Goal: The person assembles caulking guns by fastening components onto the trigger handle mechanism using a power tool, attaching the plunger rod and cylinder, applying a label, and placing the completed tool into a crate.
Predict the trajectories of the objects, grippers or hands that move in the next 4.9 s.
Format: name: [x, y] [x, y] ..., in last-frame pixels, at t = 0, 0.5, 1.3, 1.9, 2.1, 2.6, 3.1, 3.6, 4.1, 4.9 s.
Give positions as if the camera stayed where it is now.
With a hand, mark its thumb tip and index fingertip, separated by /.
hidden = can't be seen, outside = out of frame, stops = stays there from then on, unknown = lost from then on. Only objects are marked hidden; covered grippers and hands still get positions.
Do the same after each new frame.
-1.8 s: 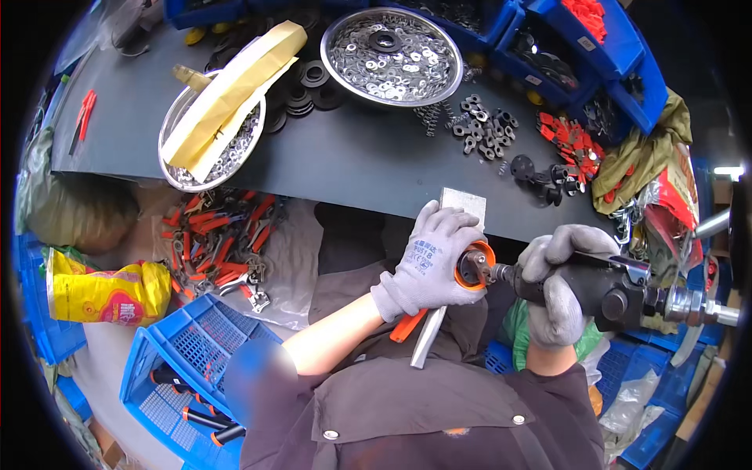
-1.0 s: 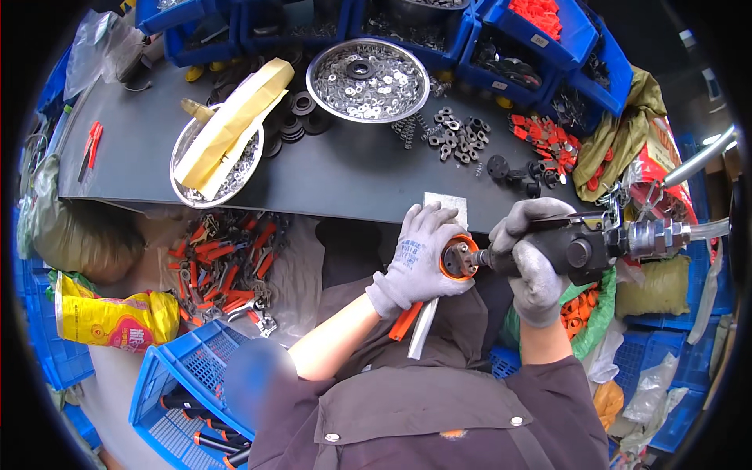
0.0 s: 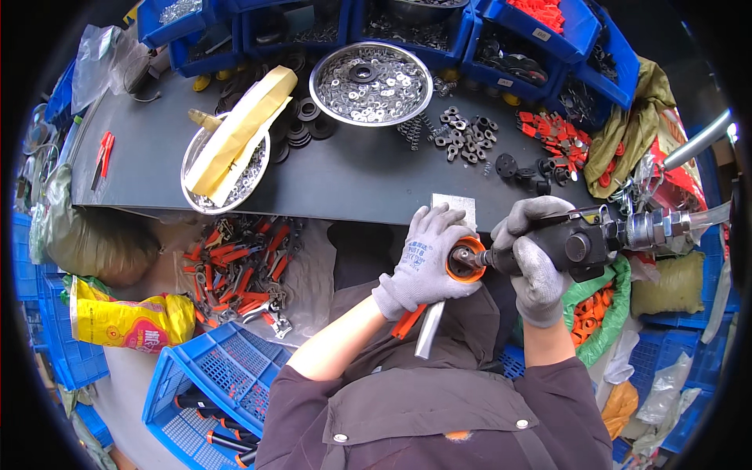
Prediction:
black pneumatic power tool: [566, 246] [608, 274] [605, 227] stops
left hand: [472, 284]/[469, 233] [465, 282]/[462, 232] [473, 292]/[463, 223] [475, 287]/[476, 242] [472, 287]/[475, 244] [386, 320]/[358, 286] [394, 343]/[391, 337] [422, 334]/[419, 328] [396, 326]/[393, 323] [421, 352]/[413, 345]
right hand: [515, 249]/[531, 208] [595, 267]/[615, 225] [467, 283]/[469, 268] [401, 270]/[403, 251] [404, 278]/[405, 258] [454, 294]/[459, 276] [509, 336]/[513, 333] [553, 338]/[557, 339] [517, 363]/[522, 369] [491, 383]/[495, 385]

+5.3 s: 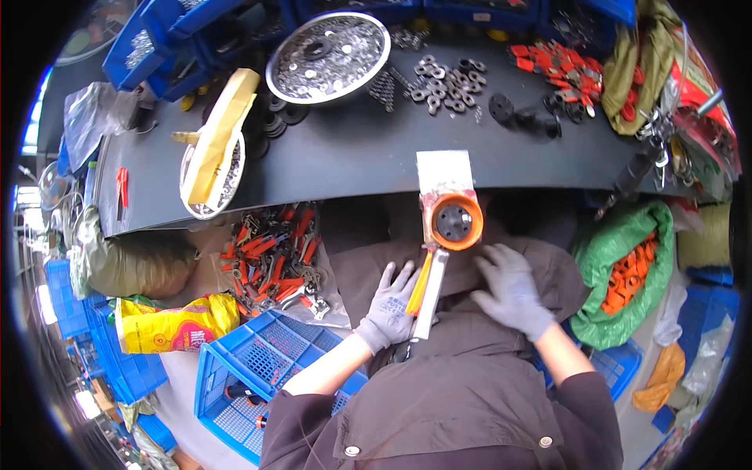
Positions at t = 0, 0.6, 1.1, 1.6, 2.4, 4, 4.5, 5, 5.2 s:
left hand: [435, 319]/[427, 280] [396, 300]/[389, 290] [330, 82]/[318, 89] [411, 120]/[415, 114] [475, 222]/[476, 189] [223, 180]/[220, 182] [462, 252]/[477, 231] [456, 257]/[475, 238] [460, 258]/[479, 238]
right hand: [478, 292]/[484, 264] [514, 278]/[512, 279] [551, 220]/[552, 222] [634, 100]/[647, 99] [624, 123]/[632, 121] [473, 255]/[472, 200] [470, 251]/[467, 200] [482, 251]/[457, 204] [481, 256]/[460, 203]

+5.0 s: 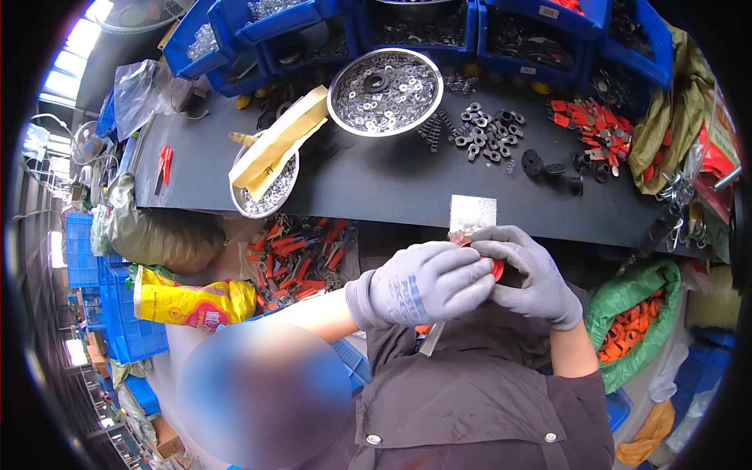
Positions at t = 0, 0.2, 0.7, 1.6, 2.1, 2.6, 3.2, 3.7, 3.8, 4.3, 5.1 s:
red plunger disc: [489, 263] [490, 262] [493, 262] [512, 264] [563, 266] [583, 244] [515, 205] stops
left hand: [467, 291]/[485, 278] [470, 292]/[489, 279] [474, 291]/[492, 272] [446, 239]/[436, 223] [470, 219]/[458, 206] [474, 260]/[467, 247] [420, 333]/[420, 322] [396, 303]/[395, 294] [403, 290]/[401, 282] [397, 253]/[393, 249] [419, 229]/[415, 220]
right hand: [490, 289]/[476, 248] [489, 293]/[478, 247] [491, 288]/[480, 238] [526, 248]/[518, 231] [471, 282]/[480, 236] [573, 298]/[555, 309] [586, 366]/[588, 368] [496, 417]/[503, 408] [502, 409]/[503, 406] [507, 406]/[512, 406] [536, 402]/[527, 400]

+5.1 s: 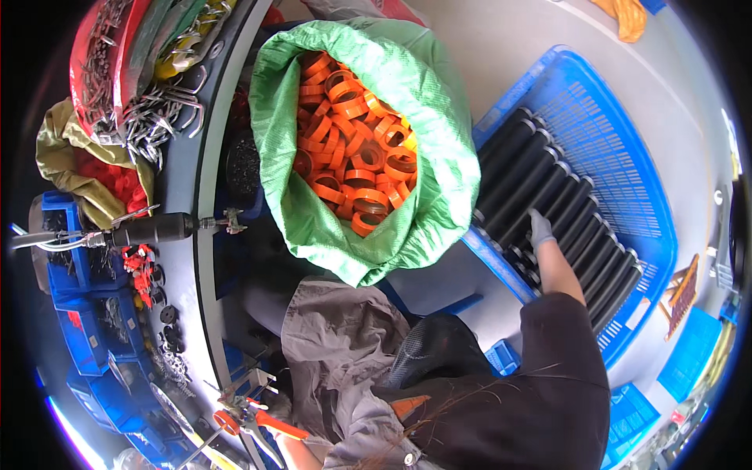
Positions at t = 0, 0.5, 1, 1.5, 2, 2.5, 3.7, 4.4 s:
caulking gun handle with orange collar and rod: [241, 421] [241, 421] [240, 419] [239, 415] [227, 454] outside [269, 468] outside
black cylinder tube: [529, 217] [545, 205] [77, 315] outside outside [118, 405] [254, 372] [247, 457]
orange end cap: hidden hidden hidden hidden hidden hidden [313, 99] outside
left hand: [264, 387]/[262, 383] [252, 414]/[254, 407] [254, 396]/[227, 398] [247, 388]/[221, 383] [231, 444]/[198, 408] outside/[230, 446] [269, 448]/[240, 448] [305, 468]/[285, 451]
right hand: [529, 204]/[527, 212] [543, 200]/[533, 200] [229, 380]/[178, 258] outside/[141, 463] outside/[146, 449] outside/[176, 466] [307, 65]/[301, 96] outside/[168, 458]

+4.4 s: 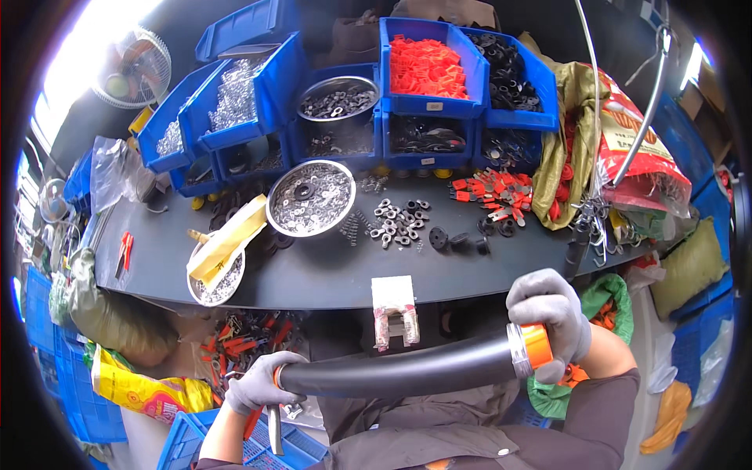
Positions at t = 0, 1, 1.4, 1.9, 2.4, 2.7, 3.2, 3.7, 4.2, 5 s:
caulking gun handle with orange collar and rod: [268, 397] [246, 374] [244, 382] [238, 406] [223, 392] [273, 391] [478, 362] [471, 372] [443, 379] [315, 415]
black cylinder tube: [405, 371] [395, 329] [393, 328] [341, 239] [150, 323] [185, 346] [386, 377] [393, 379] [385, 381] [356, 392]
orange end cap: [535, 347] [547, 275] [544, 257] [249, 298] [81, 292] [102, 327] [310, 386] [328, 386] [327, 386] [299, 393]
yellow label backing strip: [227, 241] [227, 241] [227, 241] [227, 241] [227, 241] [227, 241] [227, 241] [227, 241] [249, 235] [244, 240]
left hand: [303, 401]/[306, 366] [289, 369]/[282, 337] [303, 368]/[291, 333] [287, 352]/[255, 326] [197, 364]/[213, 327] [218, 374]/[234, 320] [413, 369]/[435, 371] [221, 255]/[213, 248] [225, 258]/[213, 252] [228, 268]/[209, 262]
right hand: [527, 388]/[512, 313] [497, 301]/[505, 284] [528, 267]/[519, 255] [500, 245]/[494, 216] [377, 354]/[370, 367] [421, 344]/[417, 353] [501, 321]/[504, 339] [496, 337]/[495, 325] [466, 332]/[458, 330] [299, 309]/[278, 301]

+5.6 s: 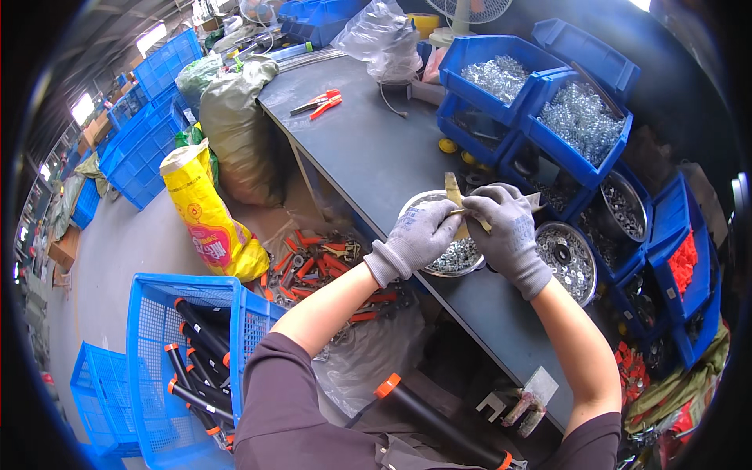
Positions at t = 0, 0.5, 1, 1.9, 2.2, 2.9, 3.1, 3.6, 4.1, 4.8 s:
caulking gun handle with orange collar and rod: [513, 463] [513, 463] [513, 463] outside outside outside [510, 469] [510, 467] [511, 467] outside
orange end cap: [388, 385] [388, 385] [388, 385] [380, 387] [373, 382] stops
yellow label backing strip: [482, 214] [498, 229] [517, 255] [452, 226] stops
small white label: hidden hidden [520, 255] [481, 455] [471, 455] [441, 443] [441, 441] [440, 440] [441, 440] hidden
left hand: [457, 224]/[457, 218] [463, 219]/[470, 216] [473, 225]/[479, 224] [433, 459]/[459, 441] [440, 459]/[467, 431] [413, 452]/[435, 446] [415, 451]/[438, 444] [416, 449]/[440, 442] [415, 447]/[440, 442] [430, 447]/[451, 439]
right hand: [471, 219]/[467, 206] [485, 226]/[484, 213] [515, 244]/[518, 237] [486, 460]/[485, 460] [473, 460]/[473, 461] [447, 448]/[448, 452] [448, 446]/[450, 449] [448, 445]/[452, 447] [449, 445]/[453, 446] outside/[486, 451]

